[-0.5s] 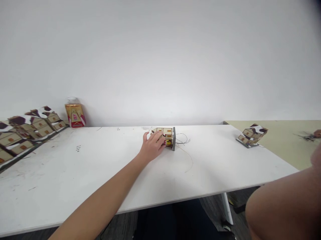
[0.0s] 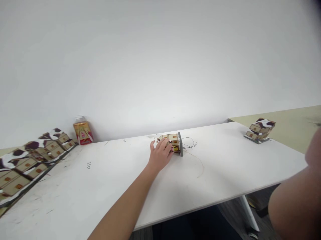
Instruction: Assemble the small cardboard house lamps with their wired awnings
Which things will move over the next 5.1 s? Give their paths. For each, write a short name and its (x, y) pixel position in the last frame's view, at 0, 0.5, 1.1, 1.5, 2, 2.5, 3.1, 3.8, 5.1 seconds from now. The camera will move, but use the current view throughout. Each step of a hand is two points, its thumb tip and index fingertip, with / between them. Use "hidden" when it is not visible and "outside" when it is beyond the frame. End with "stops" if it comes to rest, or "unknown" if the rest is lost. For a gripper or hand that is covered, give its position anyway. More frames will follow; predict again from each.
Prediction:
left hand: (172, 151)/(172, 146) (171, 150)/(172, 146) (170, 149)/(171, 146) (172, 149)/(173, 144) (172, 147)/(173, 147) (173, 148)/(173, 146) (173, 148)/(174, 145) (170, 145)/(172, 142) (170, 147)/(170, 139)

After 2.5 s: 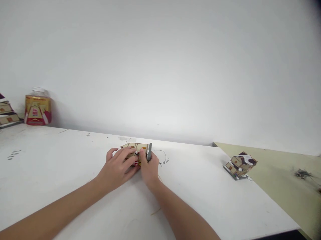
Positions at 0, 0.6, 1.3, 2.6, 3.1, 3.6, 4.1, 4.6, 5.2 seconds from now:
left hand: (136, 162)/(137, 160) (136, 163)/(139, 160) (134, 158)/(138, 155) (134, 160)/(138, 150) stops

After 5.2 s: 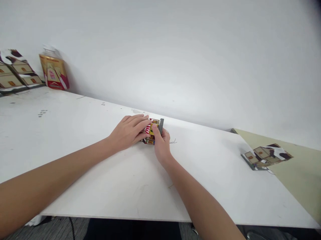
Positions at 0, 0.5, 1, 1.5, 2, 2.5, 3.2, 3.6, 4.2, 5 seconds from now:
left hand: (149, 133)/(151, 123) (149, 133)/(151, 123) (149, 133)/(150, 124) (148, 133)/(150, 123) (148, 134)/(151, 124) (148, 134)/(150, 124) (145, 133)/(149, 123) stops

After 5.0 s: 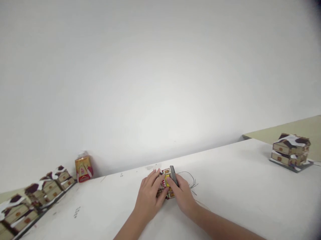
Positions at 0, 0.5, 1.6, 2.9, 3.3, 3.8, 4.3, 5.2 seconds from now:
cardboard house lamp with striped awning and wires: (165, 183) (166, 184) (166, 184) (166, 184) (166, 184) (166, 183) (165, 183) (173, 165)
left hand: (165, 187)/(165, 175) (166, 188)/(166, 177) (165, 189)/(166, 177) (163, 188)/(165, 181) (164, 189)/(166, 182) (163, 189)/(165, 182) (162, 188)/(164, 181) (167, 191)/(168, 186)
right hand: (168, 176)/(166, 180) (169, 178)/(167, 179) (170, 177)/(166, 178) (167, 181)/(167, 181) (166, 182)/(167, 180) (165, 182)/(166, 180) (165, 181)/(165, 178) (180, 171)/(177, 165)

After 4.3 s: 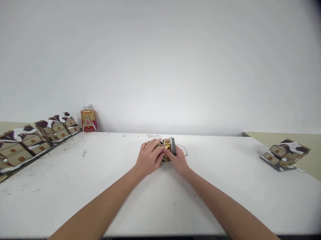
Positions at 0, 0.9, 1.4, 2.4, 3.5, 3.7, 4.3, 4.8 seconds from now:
cardboard house lamp with striped awning and wires: (165, 149) (176, 137) (162, 143) (154, 141) (151, 140) (151, 139) (161, 144) (160, 146)
left hand: (162, 153)/(165, 148) (166, 156)/(167, 152) (154, 145)/(162, 143) (151, 139)/(154, 138) (143, 135)/(149, 134) (144, 135)/(149, 135) (158, 142)/(160, 142) (159, 145)/(160, 143)
right hand: (165, 148)/(165, 146) (182, 144)/(179, 139) (164, 155)/(161, 155) (174, 146)/(173, 139) (174, 144)/(177, 151) (175, 152)/(178, 158) (169, 153)/(169, 156) (171, 154)/(171, 159)

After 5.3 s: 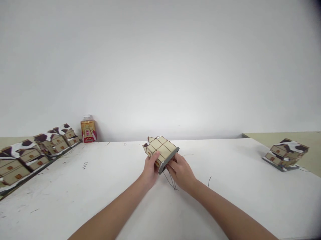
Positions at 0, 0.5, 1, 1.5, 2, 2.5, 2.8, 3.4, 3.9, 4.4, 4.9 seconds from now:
cardboard house lamp with striped awning and wires: (161, 151) (154, 148) (137, 141) (132, 142) (122, 141) (113, 141) (111, 141) (111, 141) (119, 141) (127, 140) (129, 140)
left hand: (159, 151)/(163, 149) (150, 145)/(155, 144) (133, 139)/(137, 137) (124, 139)/(129, 138) (114, 139)/(120, 138) (103, 140)/(111, 137) (100, 141)/(108, 138) (99, 142)/(108, 138) (107, 141)/(117, 138) (117, 139)/(123, 136) (120, 139)/(126, 136)
right hand: (168, 163)/(165, 164) (168, 163)/(167, 164) (168, 165)/(168, 167) (170, 165)/(169, 167) (171, 164)/(171, 167) (170, 166)/(169, 169) (169, 167)/(168, 169) (169, 166)/(168, 168) stops

